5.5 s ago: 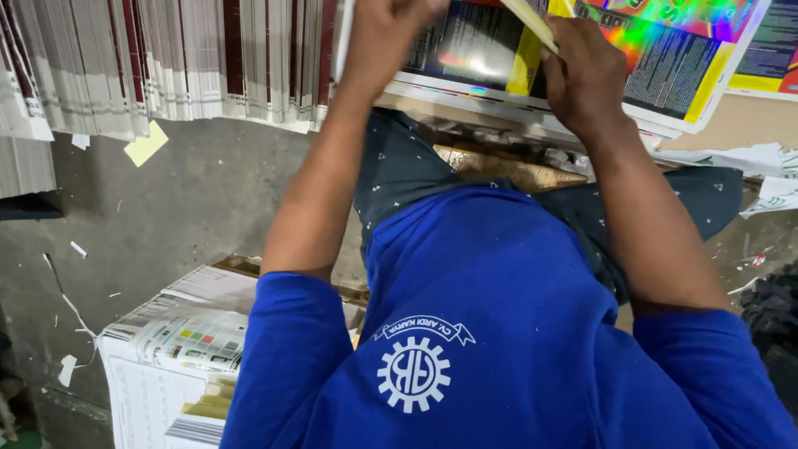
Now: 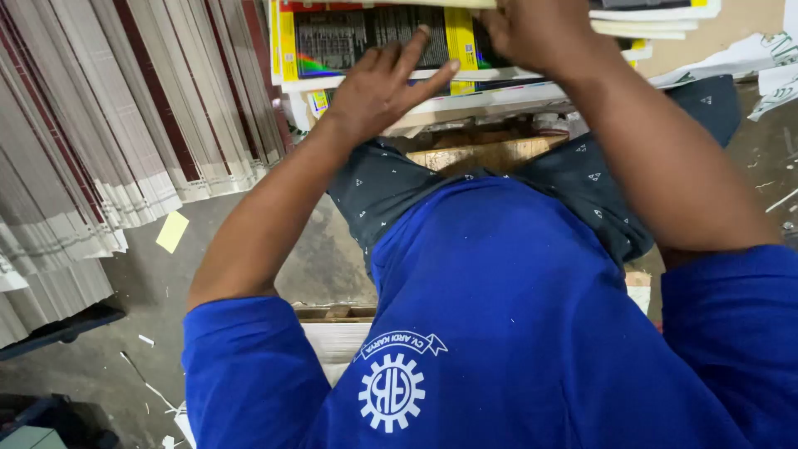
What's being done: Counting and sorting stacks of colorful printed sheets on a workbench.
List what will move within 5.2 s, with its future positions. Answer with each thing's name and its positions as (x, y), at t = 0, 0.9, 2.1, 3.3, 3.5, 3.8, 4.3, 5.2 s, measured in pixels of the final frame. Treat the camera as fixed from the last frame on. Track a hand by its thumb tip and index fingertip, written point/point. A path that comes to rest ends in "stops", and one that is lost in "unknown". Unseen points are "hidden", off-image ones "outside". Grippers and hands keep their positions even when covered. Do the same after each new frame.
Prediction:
batch of holographic SeeTop printed sheets: hidden outside (497, 86) (485, 79) (486, 90) (490, 85) (489, 90) (491, 74)
left hand: (409, 84)/(438, 63) (353, 124)/(346, 108) (358, 164)/(348, 143) (322, 93)/(334, 105) (336, 98)/(335, 94) (338, 103)/(336, 95) (337, 100)/(337, 96) (342, 92)/(345, 91)

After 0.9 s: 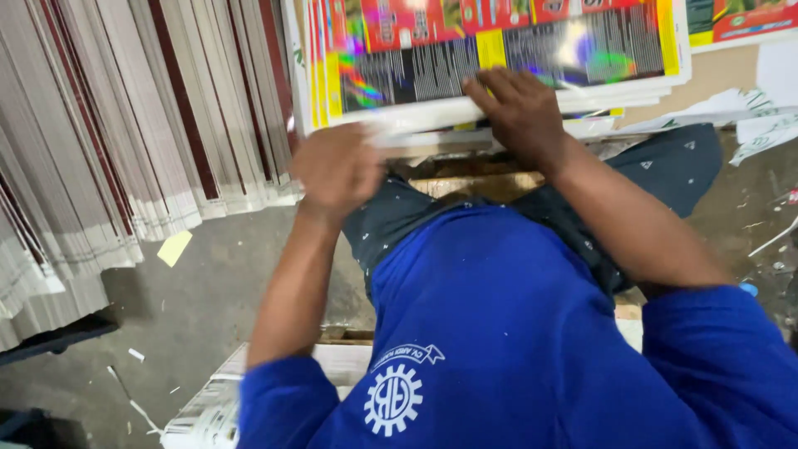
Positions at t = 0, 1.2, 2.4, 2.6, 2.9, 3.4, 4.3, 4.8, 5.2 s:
batch of holographic SeeTop printed sheets: (493, 27) (496, 115) (485, 109) (486, 118) (489, 115) (488, 118) (490, 105) (520, 1) (517, 55)
left hand: (364, 145)/(358, 131) (363, 183)/(355, 163) (334, 117)/(344, 128) (346, 121)/(345, 118) (348, 126)/(346, 119) (347, 123)/(348, 120) (352, 116)/(355, 115) (280, 107)/(275, 93) (327, 78)/(300, 44)
right hand: (490, 104)/(469, 83) (645, 134)/(657, 124) (669, 70)/(656, 81) (666, 68)/(663, 83) (670, 82)/(669, 87) (659, 88)/(658, 88) (665, 61)/(659, 48) (768, 29)/outside (719, 8)/outside

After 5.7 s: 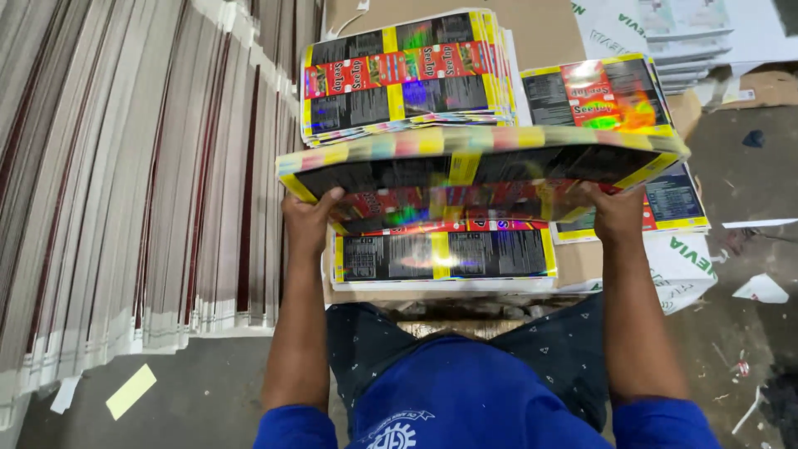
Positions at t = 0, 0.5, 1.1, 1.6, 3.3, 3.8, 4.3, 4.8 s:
batch of holographic SeeTop printed sheets: (461, 185) (451, 200) (422, 211) (449, 195) (680, 144) (687, 125) (628, 186) (605, 213)
right hand: (581, 188)/(610, 158) (580, 207)/(590, 189) (586, 201)/(601, 186) (582, 203)/(593, 204) (621, 237)/(636, 232) (634, 220)/(650, 217) (622, 221)/(625, 221) (663, 257)/(674, 260)

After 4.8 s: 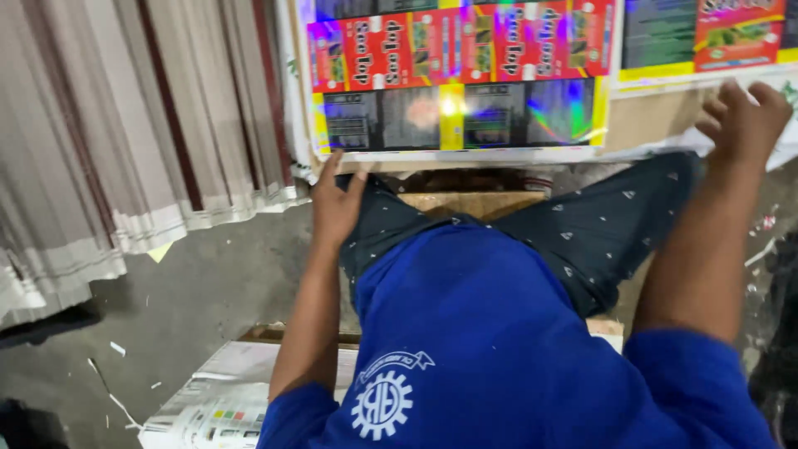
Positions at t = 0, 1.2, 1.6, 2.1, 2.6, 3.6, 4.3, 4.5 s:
batch of holographic SeeTop printed sheets: (455, 47) (455, 47) (455, 47) (455, 47) (584, 32) (651, 39) (476, 69) (506, 61)
left hand: (362, 173)/(342, 153) (393, 180)/(389, 163) (409, 157)/(393, 115) (396, 143)/(391, 122) (412, 169)/(412, 142) (372, 148)/(363, 116) (367, 115)/(361, 110) unknown
right hand: (726, 97)/(739, 101) (567, 153)/(571, 152) (494, 155)/(496, 119) (473, 158)/(474, 115) (567, 72)/(569, 69) (617, 81)/(625, 58) (455, 140)/(451, 104) (498, 110)/(480, 86)

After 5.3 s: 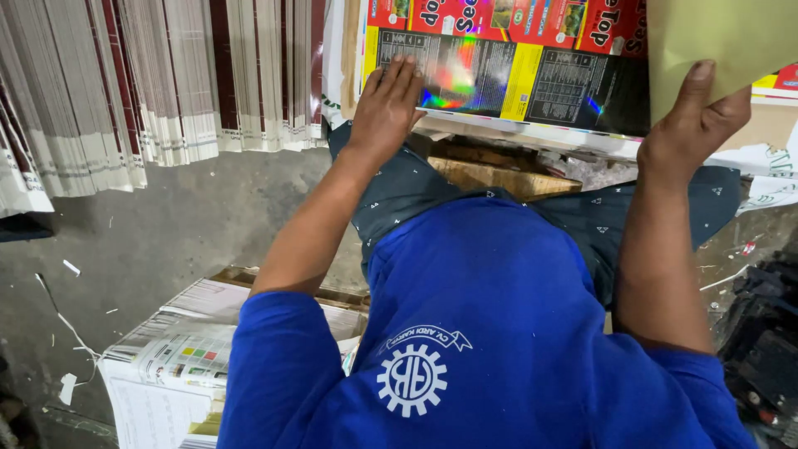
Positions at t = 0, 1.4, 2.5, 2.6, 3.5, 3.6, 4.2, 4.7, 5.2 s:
batch of holographic SeeTop printed sheets: (717, 37) (700, 37) (745, 76) (742, 75) (781, 74) (709, 48) (611, 33) (716, 35) (528, 32)
left hand: (420, 114)/(417, 74) (415, 111)/(409, 62) (414, 115)/(408, 69) (413, 116)/(408, 71) (415, 107)/(419, 89) (415, 101)/(422, 87) (429, 36)/(415, 5) (409, 118)/(404, 69) (395, 93)/(407, 79)
right hand: (706, 60)/(704, 43) (680, 57)/(684, 42) outside/(785, 66) (793, 109)/(780, 66) (765, 86)/(777, 74) (685, 84)/(693, 68) (604, 83)/(602, 53) (688, 75)/(696, 57) (520, 120)/(507, 86)

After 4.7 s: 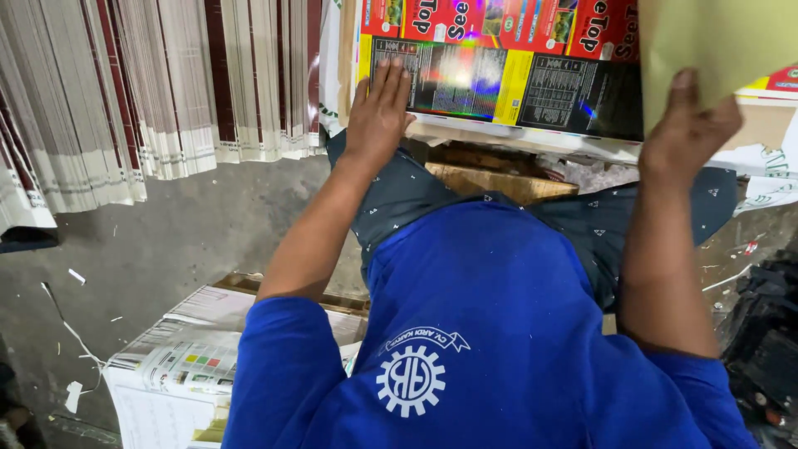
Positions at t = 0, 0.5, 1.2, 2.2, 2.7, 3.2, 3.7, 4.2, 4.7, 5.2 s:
batch of holographic SeeTop printed sheets: (711, 37) (527, 36) (644, 38) (538, 37) (708, 47) (695, 43) (545, 39) (722, 42) (751, 50) (742, 43)
left hand: (410, 121)/(405, 73) (396, 96)/(408, 82) (421, 88)/(418, 53) (416, 79)/(422, 63) (410, 115)/(392, 53) (402, 111)/(393, 73) (408, 75)/(414, 56) (411, 119)/(396, 55) (401, 121)/(391, 50) (393, 103)/(395, 88)
right hand: (684, 77)/(692, 60) (519, 122)/(506, 88) (625, 70)/(629, 59) (531, 121)/(516, 84) (712, 64)/(736, 48) (691, 79)/(707, 65) (524, 122)/(516, 91) (723, 62)/(742, 42) (746, 58)/(740, 55) (732, 53)/(728, 44)

